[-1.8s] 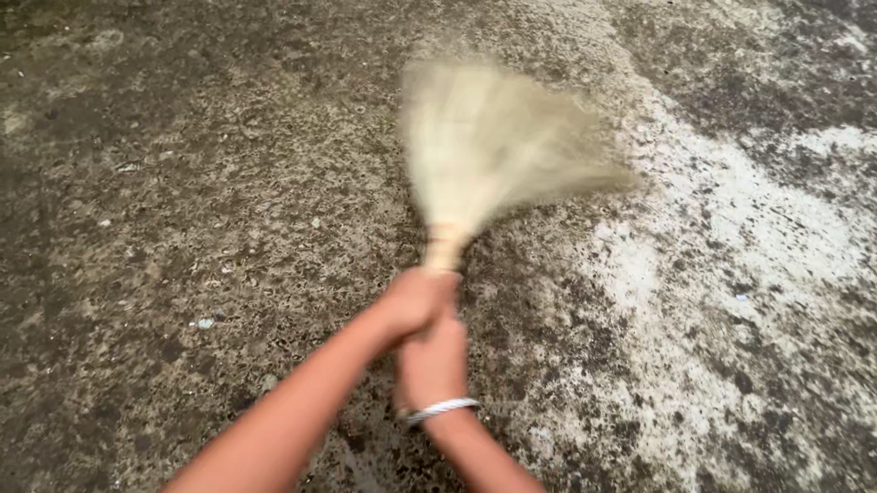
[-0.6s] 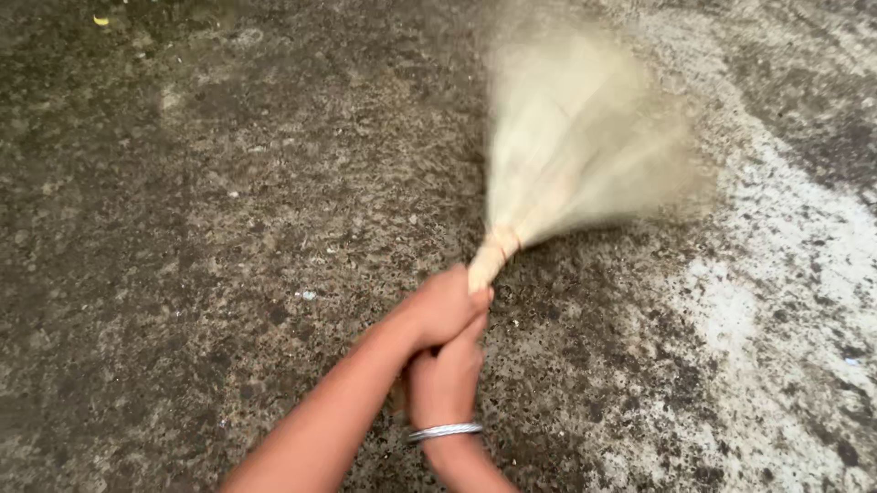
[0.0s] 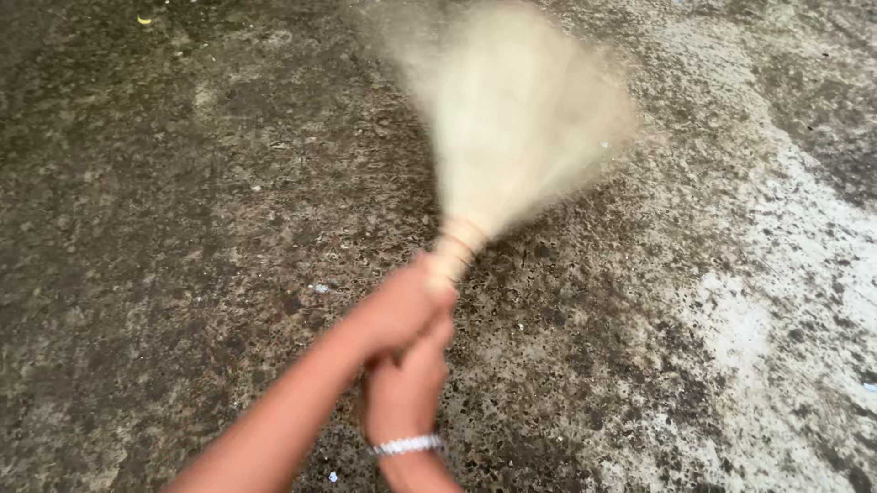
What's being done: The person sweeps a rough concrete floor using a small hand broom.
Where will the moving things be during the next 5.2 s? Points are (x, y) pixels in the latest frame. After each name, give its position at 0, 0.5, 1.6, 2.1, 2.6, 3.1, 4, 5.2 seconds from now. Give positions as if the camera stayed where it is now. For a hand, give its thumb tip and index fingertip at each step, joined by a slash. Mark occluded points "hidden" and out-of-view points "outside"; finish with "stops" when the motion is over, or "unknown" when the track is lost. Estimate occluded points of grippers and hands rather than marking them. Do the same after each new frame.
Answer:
straw hand broom: (486, 185) (410, 168) (544, 214) (469, 144) (318, 193) (445, 186) (437, 170) (638, 115)
left hand: (442, 297)/(435, 287) (410, 271)/(401, 273) (503, 304)/(498, 301) (498, 245)/(502, 251) (403, 251)/(407, 248) (460, 289)/(458, 271) (448, 323)/(405, 259) (445, 326)/(418, 246)
right hand: (379, 339)/(412, 304) (369, 329)/(406, 288) (479, 301)/(468, 302) (484, 285)/(492, 251) (398, 298)/(387, 264) (447, 301)/(441, 300) (562, 277)/(530, 222) (615, 226)/(623, 224)

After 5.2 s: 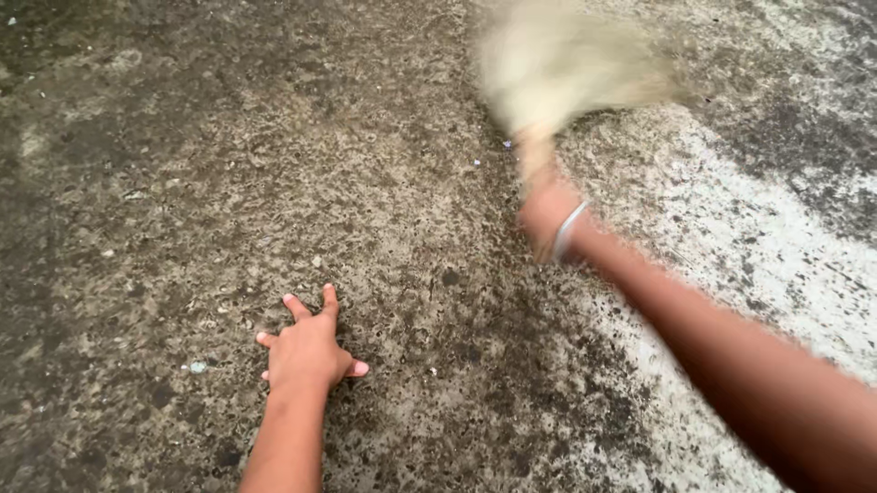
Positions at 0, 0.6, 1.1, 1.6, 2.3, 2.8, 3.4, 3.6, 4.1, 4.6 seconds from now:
straw hand broom: (539, 107) (608, 48) (371, 115) (274, 247) (252, 265) (509, 112) (578, 52) (487, 151) (606, 46) (294, 230)
right hand: (534, 226)/(542, 223) (565, 141)/(562, 117) (525, 237)/(503, 184) (416, 346)/(379, 292) (376, 361)/(344, 328) (493, 168)/(485, 181) (553, 141)/(544, 122) (507, 266)/(517, 261) (577, 152)/(580, 129) (451, 322)/(416, 267)

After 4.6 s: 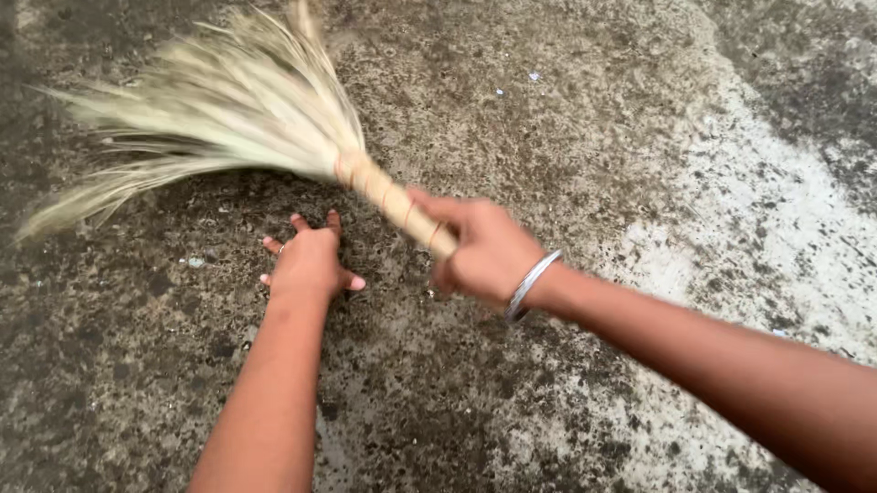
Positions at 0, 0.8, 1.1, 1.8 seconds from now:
straw hand broom: (302, 137) (244, 103) (554, 52) (541, 42)
left hand: (362, 288)/(331, 209) (350, 293)/(323, 247) (341, 309)/(320, 241) (354, 322)/(325, 242)
right hand: (454, 254)/(424, 196) (421, 233)/(384, 171) (505, 123)/(504, 111) (484, 159)/(506, 109)

